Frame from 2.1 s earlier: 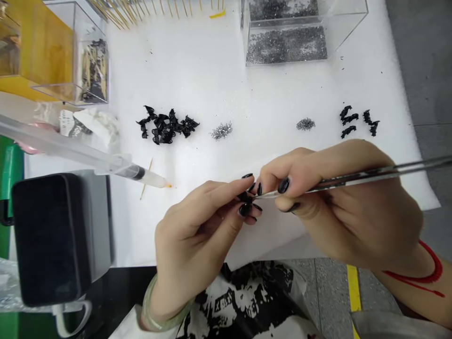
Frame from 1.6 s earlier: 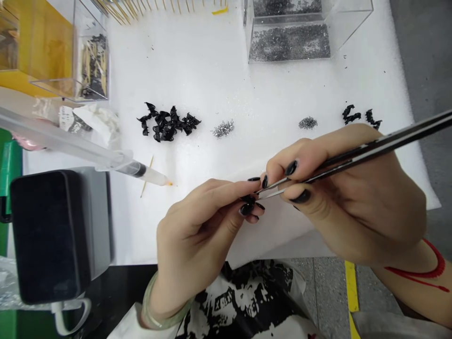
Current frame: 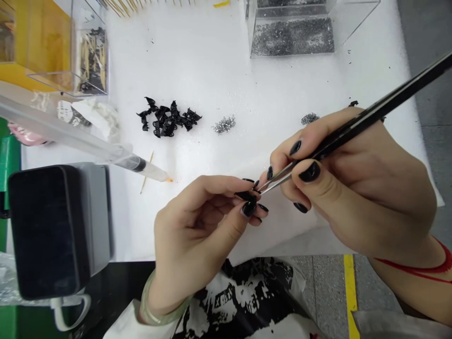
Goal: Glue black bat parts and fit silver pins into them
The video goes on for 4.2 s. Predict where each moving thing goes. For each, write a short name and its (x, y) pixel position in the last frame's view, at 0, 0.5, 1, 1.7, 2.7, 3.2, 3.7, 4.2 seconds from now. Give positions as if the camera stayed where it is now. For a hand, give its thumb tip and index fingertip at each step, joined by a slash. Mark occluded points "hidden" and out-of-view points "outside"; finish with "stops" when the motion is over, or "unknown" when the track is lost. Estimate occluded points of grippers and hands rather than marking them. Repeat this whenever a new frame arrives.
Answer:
metal tweezers with yellow end: (374, 113) (373, 112) (375, 111) (376, 102) (275, 241) (387, 118) (383, 106) (374, 137)
small black bat part: (246, 196) (246, 198) (246, 198) (246, 198) (349, 150) (378, 137) hidden hidden
left hand: (248, 204)/(252, 189) (251, 202)/(253, 193) (249, 202)/(253, 193) (247, 203)/(251, 195) (247, 227)/(229, 181) (249, 250)/(260, 235) (196, 230)/(205, 229) (211, 224)/(223, 224)
right hand: (286, 161)/(298, 162) (278, 168)/(285, 161) (283, 179)/(291, 169) (287, 168)/(289, 168) (280, 220)/(251, 243) (377, 118)/(383, 126) (380, 114)/(377, 110) unknown

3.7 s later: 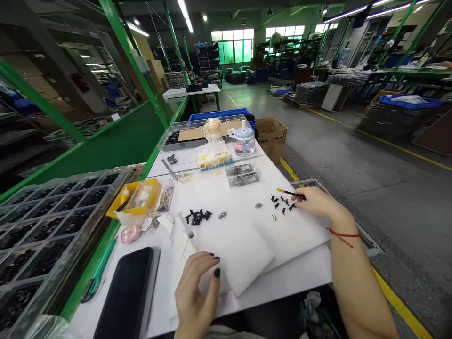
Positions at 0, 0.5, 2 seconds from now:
metal tweezers with yellow end: (292, 194) (266, 209) (243, 233)
left hand: (212, 270)/(218, 265) (220, 267)/(226, 264) (226, 266)/(234, 264)
right hand: (287, 198)/(289, 196) (255, 210)/(246, 212) (284, 211)/(282, 203)

